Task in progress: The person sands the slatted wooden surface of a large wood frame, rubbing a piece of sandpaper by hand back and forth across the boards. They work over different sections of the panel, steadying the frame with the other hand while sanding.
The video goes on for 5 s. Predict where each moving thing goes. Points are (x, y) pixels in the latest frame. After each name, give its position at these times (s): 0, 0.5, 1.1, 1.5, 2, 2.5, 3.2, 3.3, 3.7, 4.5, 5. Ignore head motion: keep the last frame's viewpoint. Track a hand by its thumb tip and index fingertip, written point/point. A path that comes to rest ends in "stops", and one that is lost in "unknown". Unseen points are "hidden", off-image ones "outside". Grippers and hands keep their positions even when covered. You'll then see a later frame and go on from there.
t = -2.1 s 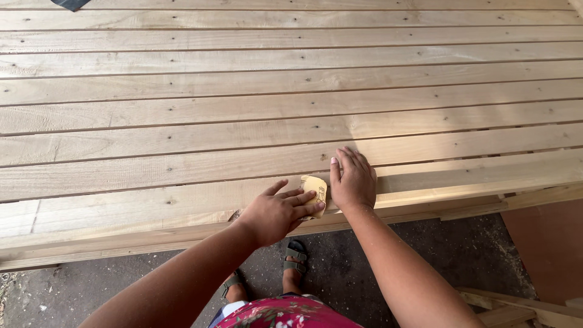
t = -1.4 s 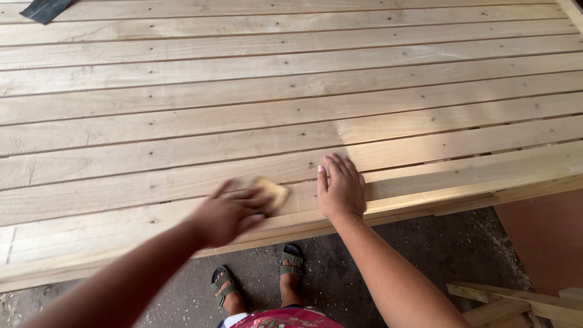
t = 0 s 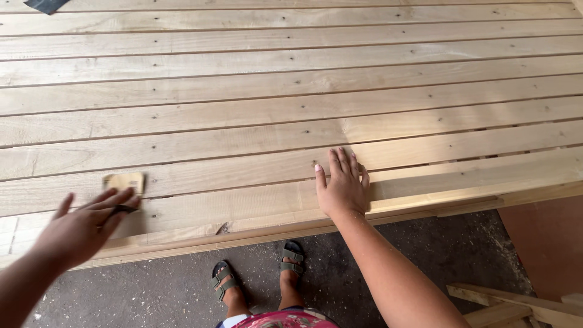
small yellow-backed sandpaper piece: (123, 188) (283, 155) (287, 159) (176, 126) (137, 111) (244, 106) (188, 128) (148, 129) (286, 164) (256, 165) (247, 175)
left hand: (127, 213)/(140, 194) (279, 185)/(286, 165) (278, 186)/(280, 182) (188, 141)/(189, 115) (155, 118)/(156, 102) (248, 134)/(249, 117) (197, 153)/(199, 136) (160, 145)/(165, 126) (282, 186)/(292, 169) (254, 197)/(263, 186) (249, 202)/(253, 192)
right hand: (319, 167)/(335, 148) (322, 169)/(337, 150) (329, 175)/(338, 150) (328, 179)/(337, 152) (326, 184)/(336, 155) (326, 185)/(341, 157) (326, 177)/(339, 151) (325, 176)/(339, 150) (326, 170)/(338, 148) stops

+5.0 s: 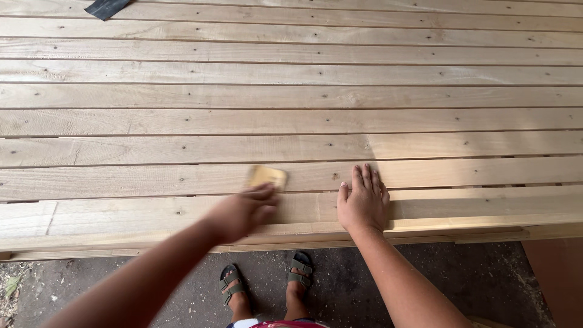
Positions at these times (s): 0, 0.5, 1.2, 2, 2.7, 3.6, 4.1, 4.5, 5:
small yellow-backed sandpaper piece: (267, 181) (154, 201) (234, 205) (328, 202) (193, 209) (333, 217) (241, 200) (327, 173) (240, 164)
left hand: (267, 209)/(271, 199) (159, 222)/(178, 218) (226, 240)/(244, 220) (341, 223)/(334, 221) (181, 230)/(208, 217) (308, 227)/(325, 228) (241, 206)/(258, 180) (333, 178)/(332, 146) (251, 172)/(226, 146)
right hand: (345, 184)/(359, 165) (344, 181)/(358, 165) (345, 180)/(359, 165) (356, 188)/(353, 174) (370, 184)/(378, 172) (390, 203)/(399, 188) (343, 165)/(354, 144) (354, 126)/(362, 112) (337, 122)/(355, 103)

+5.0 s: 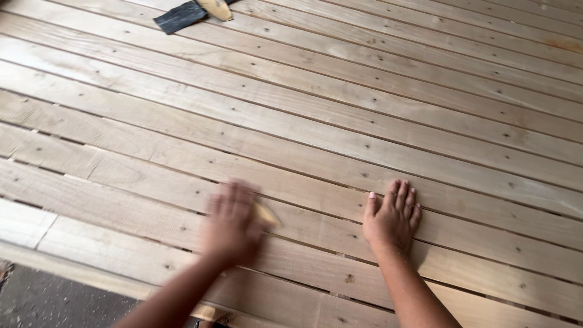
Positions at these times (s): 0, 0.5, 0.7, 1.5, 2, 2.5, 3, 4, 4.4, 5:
small yellow-backed sandpaper piece: (255, 213) (205, 164) (307, 190) (369, 182) (309, 143) (322, 191) (335, 146) (341, 160) (332, 170) (317, 144)
left hand: (263, 226)/(247, 189) (226, 161)/(203, 134) (313, 191)/(303, 160) (373, 187)/(374, 157) (306, 144)/(298, 120) (281, 164)/(280, 138) (268, 158)/(257, 133) (265, 164)/(255, 137) stops
right hand: (373, 195)/(400, 179) (374, 193)/(400, 179) (379, 193)/(399, 179) (380, 200)/(400, 185) (376, 201)/(400, 186) (327, 208)/(331, 176) (308, 158)/(329, 127) (305, 181)/(332, 155) (294, 194)/(323, 165) (286, 169)/(309, 144)

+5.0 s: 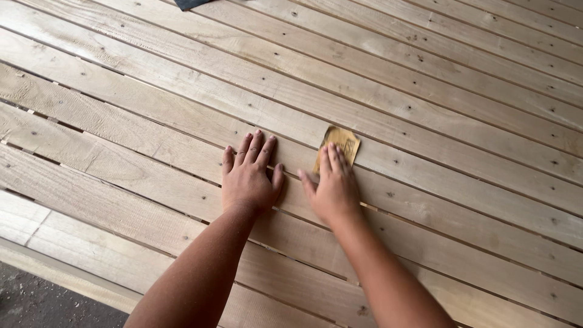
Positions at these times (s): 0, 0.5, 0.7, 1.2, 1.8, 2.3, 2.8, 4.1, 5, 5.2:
small yellow-backed sandpaper piece: (337, 149) (345, 137) (347, 173) (356, 180) (379, 149) (388, 155) (393, 159) (326, 185) (309, 183) (310, 149)
left hand: (280, 165)/(270, 135) (279, 166)/(269, 134) (280, 166)/(270, 134) (281, 166)/(270, 134) (279, 167)/(270, 134) (277, 168)/(268, 136) (276, 168)/(268, 136) (280, 164)/(270, 133) (280, 186)/(281, 160) (247, 183)/(243, 155)
right hand: (300, 173)/(328, 147) (302, 160)/(336, 136) (306, 192)/(339, 165) (314, 194)/(349, 169) (337, 167)/(370, 148) (349, 165)/(377, 154) (354, 168)/(383, 157) (289, 207)/(316, 176) (289, 212)/(301, 175) (282, 176)/(300, 140)

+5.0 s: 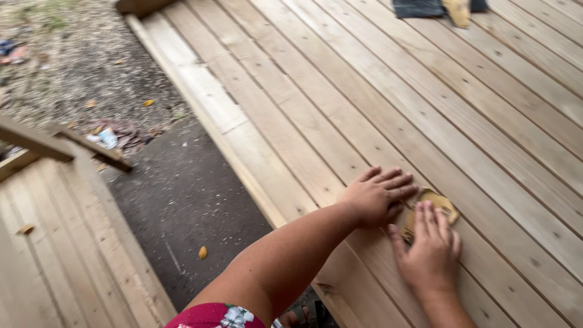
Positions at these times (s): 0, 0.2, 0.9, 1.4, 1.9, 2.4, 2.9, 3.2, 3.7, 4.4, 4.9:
small yellow-backed sandpaper piece: (430, 213) (449, 184) (428, 200) (460, 186) (482, 174) (552, 264) (453, 172) (566, 287) (419, 155) (479, 207) (454, 125)
left hand: (404, 200)/(415, 179) (376, 181)/(383, 157) (384, 162)/(378, 130) (379, 166)/(375, 132) (396, 164)/(399, 127) (396, 169)/(402, 132) (396, 167)/(403, 134) (396, 170)/(403, 136) (362, 115)/(369, 88) (358, 98)/(352, 68) (358, 98)/(352, 68)
right hand: (396, 228)/(424, 203) (406, 193)/(439, 170) (386, 211)/(426, 186) (405, 187)/(451, 174) (421, 179)/(458, 175) (514, 252)/(526, 248) (426, 173)/(445, 171) (525, 254)/(570, 271) (370, 149)/(402, 134) (439, 195)/(464, 192) (405, 124)/(449, 116)

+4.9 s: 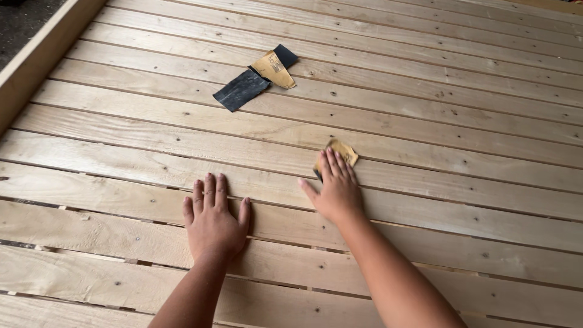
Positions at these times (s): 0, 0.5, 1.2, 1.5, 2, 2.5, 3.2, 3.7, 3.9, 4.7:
small yellow-backed sandpaper piece: (335, 160) (327, 183) (336, 153) (329, 232) (330, 272) (332, 248) (335, 215) (337, 213) (334, 232) (309, 317)
left hand: (246, 199)/(216, 173) (246, 201)/(216, 174) (244, 201)/(215, 174) (244, 199)/(214, 171) (243, 201)/(215, 174) (243, 204)/(213, 175) (256, 203)/(237, 173) (332, 236)/(338, 225) (320, 255)/(326, 251) outside/(336, 299)
right hand: (301, 185)/(326, 153) (292, 209)/(315, 176) (312, 165)/(318, 149) (305, 250)/(311, 224) (301, 285)/(308, 249) (305, 161)/(319, 135) (293, 271)/(320, 234) (370, 297)/(406, 275) (374, 297)/(411, 278) (382, 297)/(415, 278)

